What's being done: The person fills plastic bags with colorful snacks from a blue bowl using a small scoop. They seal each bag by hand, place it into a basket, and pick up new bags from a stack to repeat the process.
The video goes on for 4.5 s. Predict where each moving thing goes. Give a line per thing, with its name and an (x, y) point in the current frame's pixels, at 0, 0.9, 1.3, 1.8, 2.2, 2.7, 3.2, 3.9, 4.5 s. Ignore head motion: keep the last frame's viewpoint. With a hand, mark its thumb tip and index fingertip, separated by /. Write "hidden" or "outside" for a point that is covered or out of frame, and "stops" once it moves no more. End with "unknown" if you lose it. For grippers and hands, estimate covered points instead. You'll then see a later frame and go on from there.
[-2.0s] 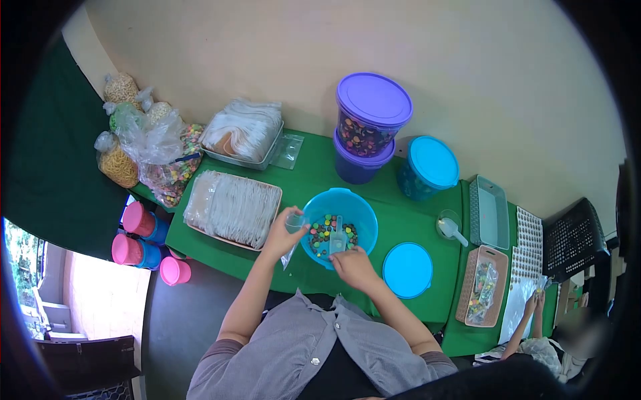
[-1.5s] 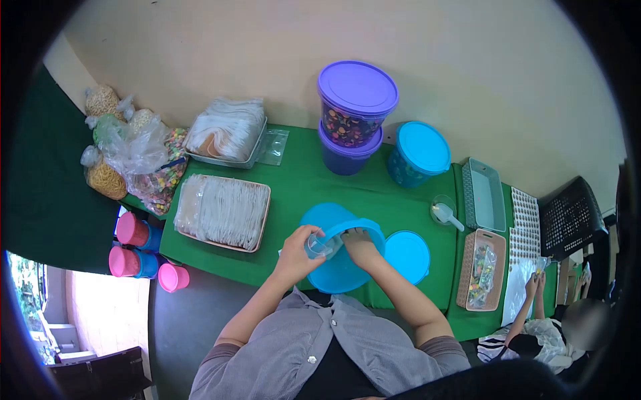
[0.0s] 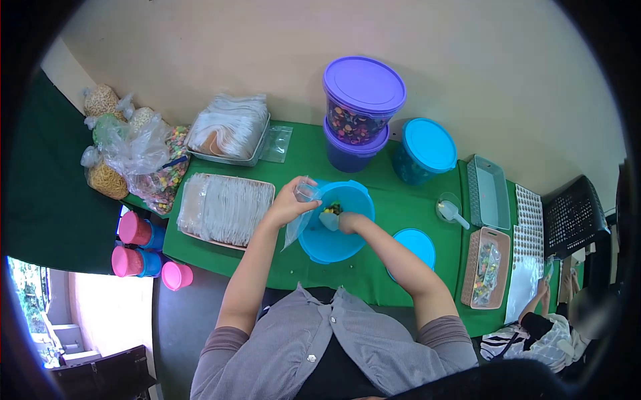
blue plastic bucket: (335, 221) (356, 211) (353, 210) (343, 211) stops
small clear plastic scoop: (330, 220) (332, 226) (330, 217) (331, 203) (357, 199) (367, 205) (357, 182) (352, 195) (345, 202)
small clear plastic bag: (301, 208) (320, 214) (308, 223) (296, 227) (285, 215) (334, 206) (341, 206) (292, 205) (286, 196)
left hand: (319, 206)/(314, 186) (334, 202)/(328, 187) (323, 211)/(317, 196) (307, 214)/(302, 201) (301, 208)/(286, 189) (342, 225)/(341, 184) (356, 218)/(346, 186) (272, 176)/(280, 164) (300, 196)/(288, 179)
right hand: (335, 230)/(341, 231) (334, 226)/(334, 231) (328, 209)/(321, 216) (347, 210)/(341, 219) (377, 206)/(372, 217) (390, 206)/(389, 212) (350, 190)/(349, 180) (363, 192)/(360, 189) (357, 206)/(354, 200)

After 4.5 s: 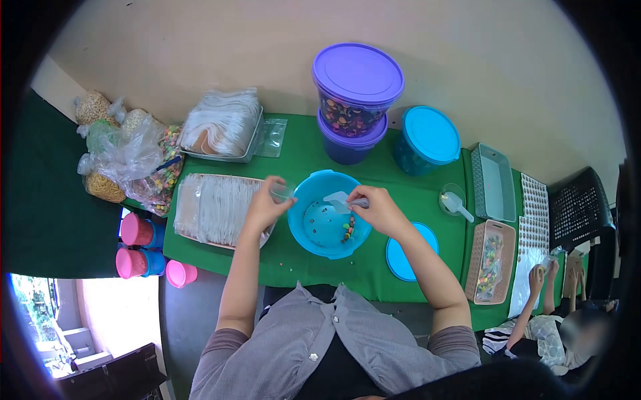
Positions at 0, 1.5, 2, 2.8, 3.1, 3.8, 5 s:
blue plastic bucket: (330, 214) (359, 238) (352, 232) (342, 226) stops
small clear plastic scoop: (340, 202) hidden (342, 213) (353, 206) (368, 231) (358, 206) (327, 236)
small clear plastic bag: (278, 197) (321, 235) (306, 236) (282, 211) (329, 210) (287, 198) (271, 201)
left hand: (293, 197)/(280, 178) (331, 243)/(323, 221) (317, 243)/(310, 223) (305, 217)/(285, 190) (338, 222)/(333, 187) (310, 203)/(277, 183) (292, 207)/(264, 185)
right hand: (353, 206)/(349, 200) (339, 239)/(337, 243) (346, 219)/(339, 223) (371, 210)/(364, 216) (390, 216)/(393, 221) (371, 199)/(368, 194) (341, 224)/(335, 226)

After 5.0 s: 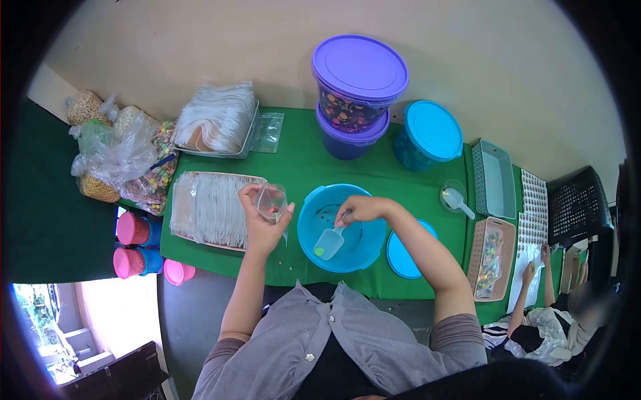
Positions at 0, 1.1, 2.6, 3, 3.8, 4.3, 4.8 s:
blue plastic bucket: (342, 228) (342, 228) (342, 228) (342, 228) (342, 228) (353, 235) (377, 256)
small clear plastic scoop: (330, 241) (362, 235) (420, 283) (420, 283) (420, 283) (420, 283) (375, 252)
small clear plastic bag: (270, 203) (300, 214) (408, 255) (398, 264) (497, 272) hidden hidden
left hand: (292, 209)/(262, 186) (310, 212)/(297, 187) (376, 240)/(384, 236) (395, 262)/(400, 258) (346, 219)/(342, 194) (321, 221)/(320, 203) (355, 245)/(367, 223)
right hand: (343, 223)/(336, 225) (370, 220)/(363, 214) (412, 257)/(410, 245) (397, 259)/(410, 245) (499, 262)/(507, 258) (431, 238)/(433, 227) (368, 247)/(367, 237)

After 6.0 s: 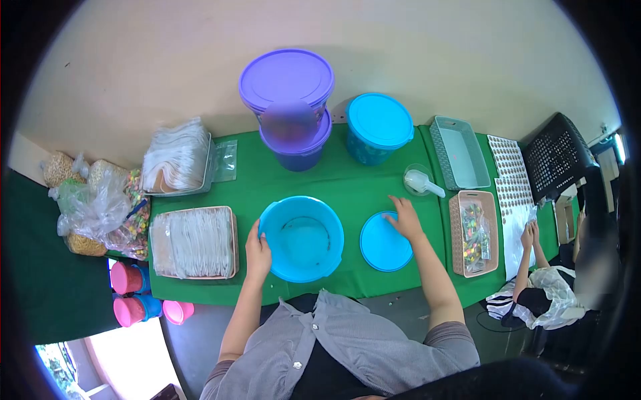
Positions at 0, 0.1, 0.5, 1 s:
round blue lid: (387, 241) (385, 241) (387, 248) (297, 236)
right hand: (386, 217)/(394, 198) (383, 236)/(397, 207) (394, 232)/(406, 223) (304, 275)/(290, 264)

